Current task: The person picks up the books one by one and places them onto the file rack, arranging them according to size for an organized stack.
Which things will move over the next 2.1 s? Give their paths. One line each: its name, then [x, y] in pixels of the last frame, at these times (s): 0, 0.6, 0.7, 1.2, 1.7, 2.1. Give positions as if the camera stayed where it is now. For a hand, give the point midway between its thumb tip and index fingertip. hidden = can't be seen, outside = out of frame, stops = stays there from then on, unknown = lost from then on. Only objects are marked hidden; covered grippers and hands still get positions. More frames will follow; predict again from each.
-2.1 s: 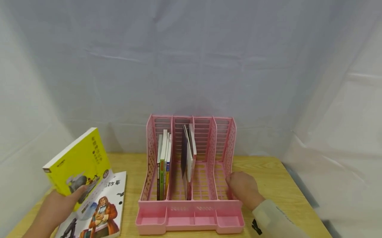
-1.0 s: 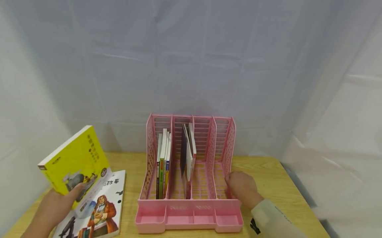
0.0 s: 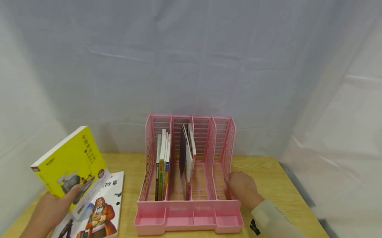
yellow book: [72, 170] [73, 170] [74, 170] [77, 160] [78, 148] [91, 142]
left hand: [77, 182] [75, 183] [77, 182] [83, 172] [92, 157] [109, 153]

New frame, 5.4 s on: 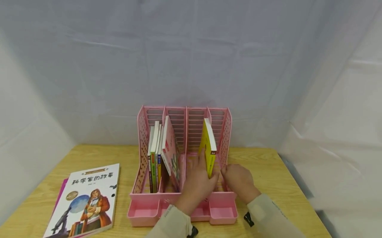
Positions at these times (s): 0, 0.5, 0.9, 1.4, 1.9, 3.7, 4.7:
left hand: [205, 158] [202, 161] [156, 167] [79, 171] [67, 203] [61, 202] unknown

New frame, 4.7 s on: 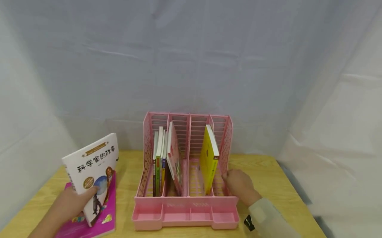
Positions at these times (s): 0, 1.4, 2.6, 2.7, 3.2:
white book with scientist illustration: hidden [87, 175] [71, 178] [66, 170] [94, 161]
right hand: [220, 176] [232, 183] [231, 190] stops

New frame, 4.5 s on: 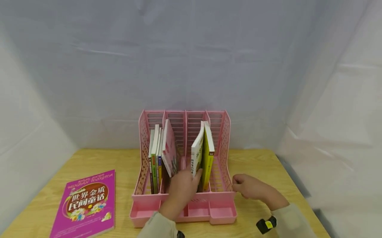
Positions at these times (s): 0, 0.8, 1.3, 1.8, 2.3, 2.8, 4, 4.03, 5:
left hand: [194, 171] [194, 163] [201, 165] [201, 166] [202, 166] [185, 166] unknown
right hand: [227, 184] [228, 186] [228, 185] [225, 176] [220, 172] stops

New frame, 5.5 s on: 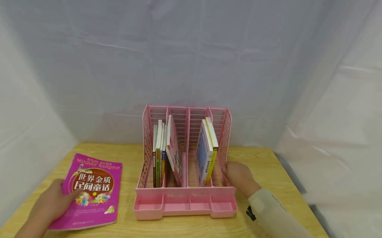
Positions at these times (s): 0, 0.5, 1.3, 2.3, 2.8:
magenta book: [90, 191] [89, 168] [99, 175] [93, 156] hidden
left hand: [72, 182] [71, 167] [95, 182] [99, 166] unknown

